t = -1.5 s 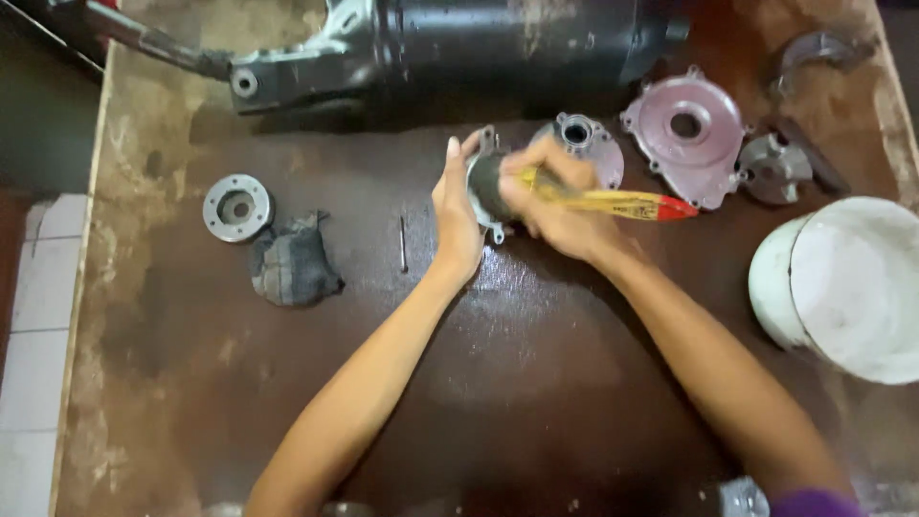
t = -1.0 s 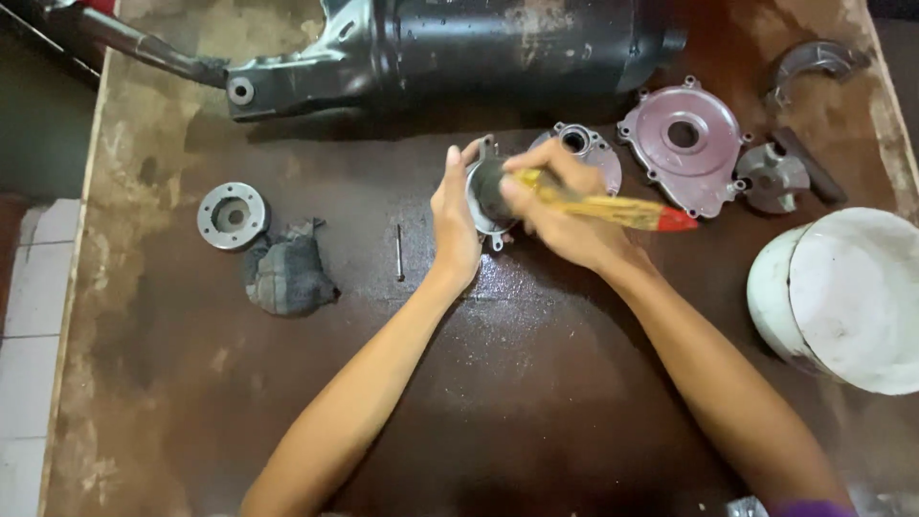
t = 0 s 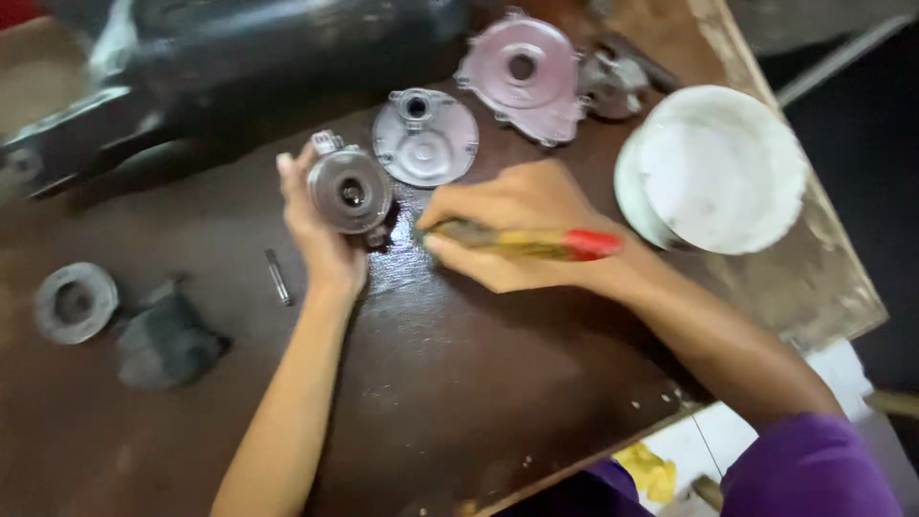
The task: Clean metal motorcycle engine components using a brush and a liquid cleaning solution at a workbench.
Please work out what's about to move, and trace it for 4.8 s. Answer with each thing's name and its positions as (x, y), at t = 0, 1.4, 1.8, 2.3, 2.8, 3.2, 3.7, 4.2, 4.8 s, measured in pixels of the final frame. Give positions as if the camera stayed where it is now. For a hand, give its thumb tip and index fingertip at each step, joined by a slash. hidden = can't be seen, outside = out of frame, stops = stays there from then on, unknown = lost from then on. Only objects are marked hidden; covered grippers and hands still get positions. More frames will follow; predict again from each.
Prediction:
yellow paintbrush with red tip: (520, 241) (416, 153) (428, 165) (443, 154) (442, 161) (443, 187) (450, 165) (442, 168) (442, 183)
left hand: (278, 164)/(322, 139) (278, 166)/(322, 138) (279, 164)/(320, 135) (268, 159)/(311, 130) (270, 167)/(311, 137) (262, 168)/(307, 136) (259, 160)/(308, 132) (267, 166)/(313, 136) (267, 166)/(315, 138)
right hand: (433, 250)/(435, 228) (339, 140)/(343, 133) (341, 206)/(342, 198) (361, 176)/(365, 173) (370, 166)/(373, 165) (361, 214)/(362, 203) (365, 182)/(371, 177) (371, 167)/(369, 161) (362, 200)/(359, 191)

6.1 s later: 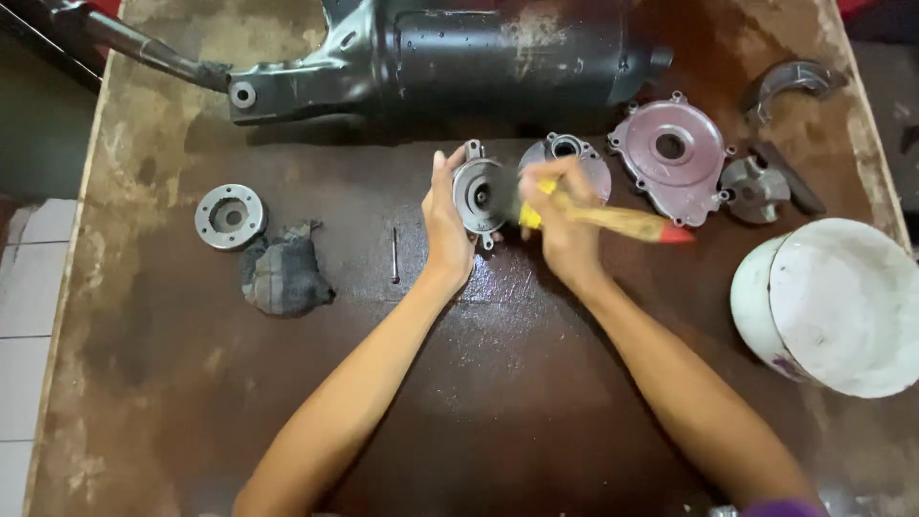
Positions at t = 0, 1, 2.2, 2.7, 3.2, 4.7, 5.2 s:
yellow paintbrush with red tip: (589, 215) (577, 219) (563, 227) (561, 229) (567, 222) (583, 213) (578, 213)
right hand: (532, 183)/(531, 176) (529, 178)/(532, 165) (515, 182)/(526, 167) (503, 196)/(511, 181) (503, 199)/(506, 184) (510, 195)/(515, 184) (515, 188)/(523, 176)

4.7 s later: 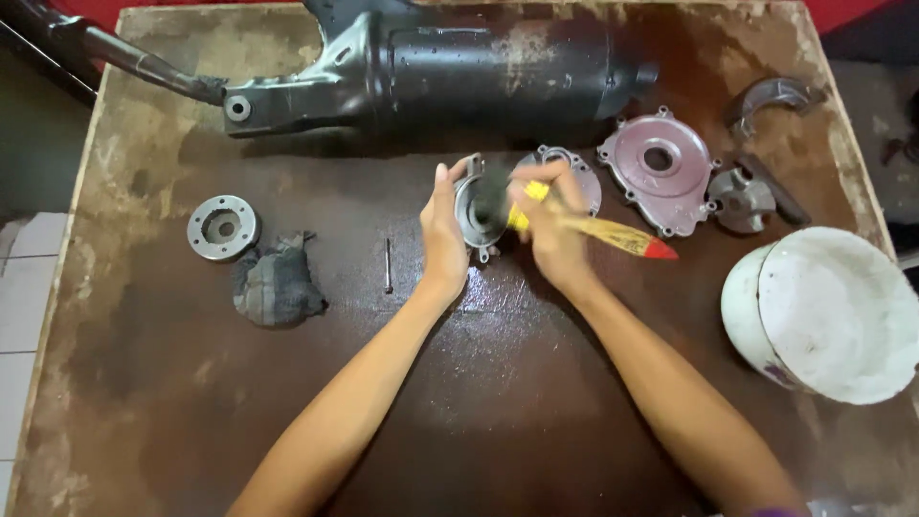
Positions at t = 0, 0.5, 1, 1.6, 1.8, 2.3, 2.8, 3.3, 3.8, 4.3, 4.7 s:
left hand: (436, 170)/(476, 160) (437, 169)/(476, 159) (434, 172)/(472, 161) (437, 175)/(474, 164) (435, 169)/(472, 158) (422, 166)/(464, 153) stops
right hand: (502, 205)/(506, 194) (506, 198)/(515, 186) (513, 195)/(520, 180) (509, 205)/(517, 192) (508, 205)/(515, 191) (495, 225)/(498, 214) (506, 221)/(509, 216) (527, 194)/(527, 187) (525, 191)/(523, 188) (514, 205)/(516, 200) (502, 224)/(502, 219)

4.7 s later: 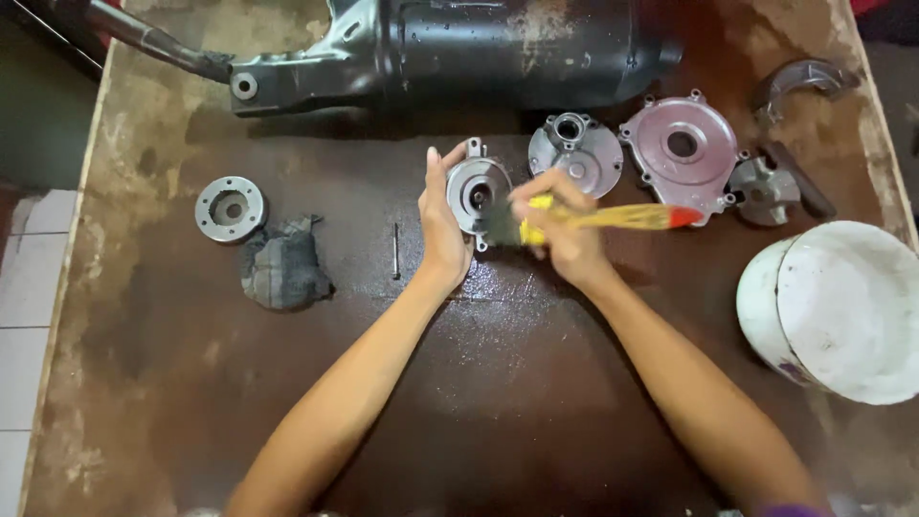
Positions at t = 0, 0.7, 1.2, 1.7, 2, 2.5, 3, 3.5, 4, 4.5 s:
yellow paintbrush with red tip: (589, 220) (576, 232) (574, 237) (585, 232) (589, 221) (598, 215) (581, 224) (578, 227) (581, 225) (589, 224)
left hand: (425, 149)/(474, 138) (441, 159)/(481, 149) (447, 153)/(482, 140) (481, 165)/(472, 132) (450, 154)/(476, 131) (476, 159)/(474, 158) (473, 168)/(466, 176) (465, 166)/(477, 135) (443, 150)/(484, 144) (446, 156)/(488, 147)
right hand: (512, 210)/(513, 205) (514, 206)/(517, 196) (503, 215)/(502, 205) (525, 201)/(525, 190) (519, 210)/(518, 202) (547, 186)/(552, 175) (543, 183)/(548, 172) (529, 194)/(530, 184) (507, 208)/(510, 199) (516, 207)/(517, 200)

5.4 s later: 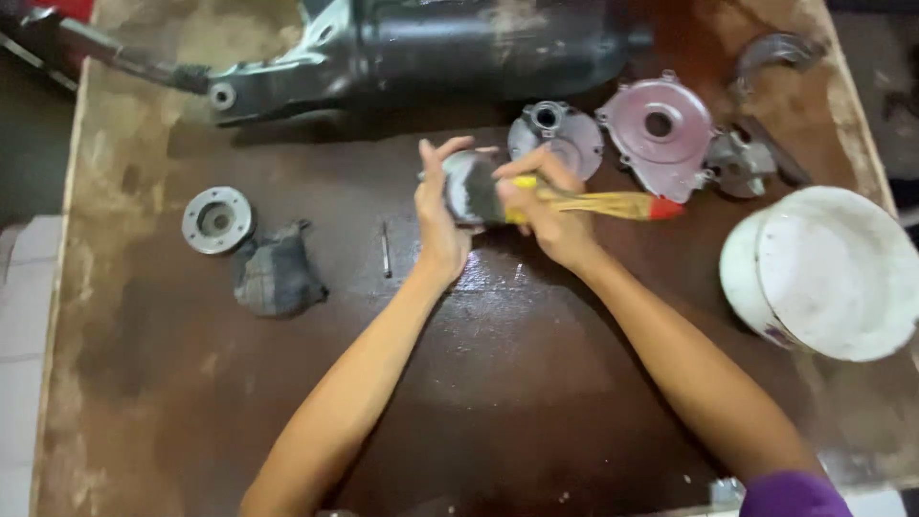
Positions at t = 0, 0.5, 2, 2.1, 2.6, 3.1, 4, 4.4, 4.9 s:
yellow paintbrush with red tip: (574, 203) (901, 227) (573, 196) (567, 207) (570, 211) (575, 198) (579, 196) (568, 202) (563, 205)
small round silver motor end cap: (472, 187) (487, 193) (470, 181) (466, 179) (463, 181) (451, 178) (461, 179) stops
left hand: (420, 145)/(468, 136) (440, 155)/(481, 147) (418, 148)/(463, 133) (420, 144)/(462, 131) (417, 144)/(462, 131) (397, 141)/(452, 129) (408, 148)/(456, 136) (419, 142)/(463, 127) (422, 146)/(466, 132)
right hand: (515, 173)/(520, 162) (820, 224)/(833, 223) (499, 177)/(497, 166) (505, 185)/(504, 174) (508, 187)/(505, 184) (514, 180)/(508, 175) (514, 180)/(514, 173) (496, 178)/(497, 171) (495, 185)/(495, 178)

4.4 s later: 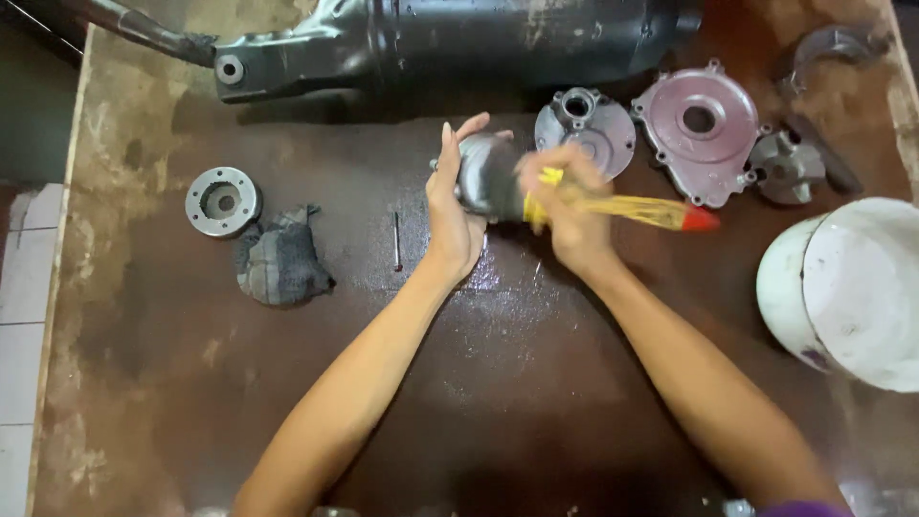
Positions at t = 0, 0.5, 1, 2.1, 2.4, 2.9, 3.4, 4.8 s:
left hand: (441, 132)/(489, 116) (445, 136)/(492, 122) (438, 136)/(487, 120) (441, 135)/(492, 123) (437, 136)/(490, 122) (423, 134)/(481, 119) (419, 137)/(479, 121) (407, 144)/(464, 129)
right hand: (522, 174)/(524, 167) (521, 182)/(521, 175) (518, 179)/(519, 169) (540, 166)/(544, 163) (540, 178)/(540, 173) (540, 172)/(540, 167) (536, 182)/(534, 176) (518, 187)/(518, 176)

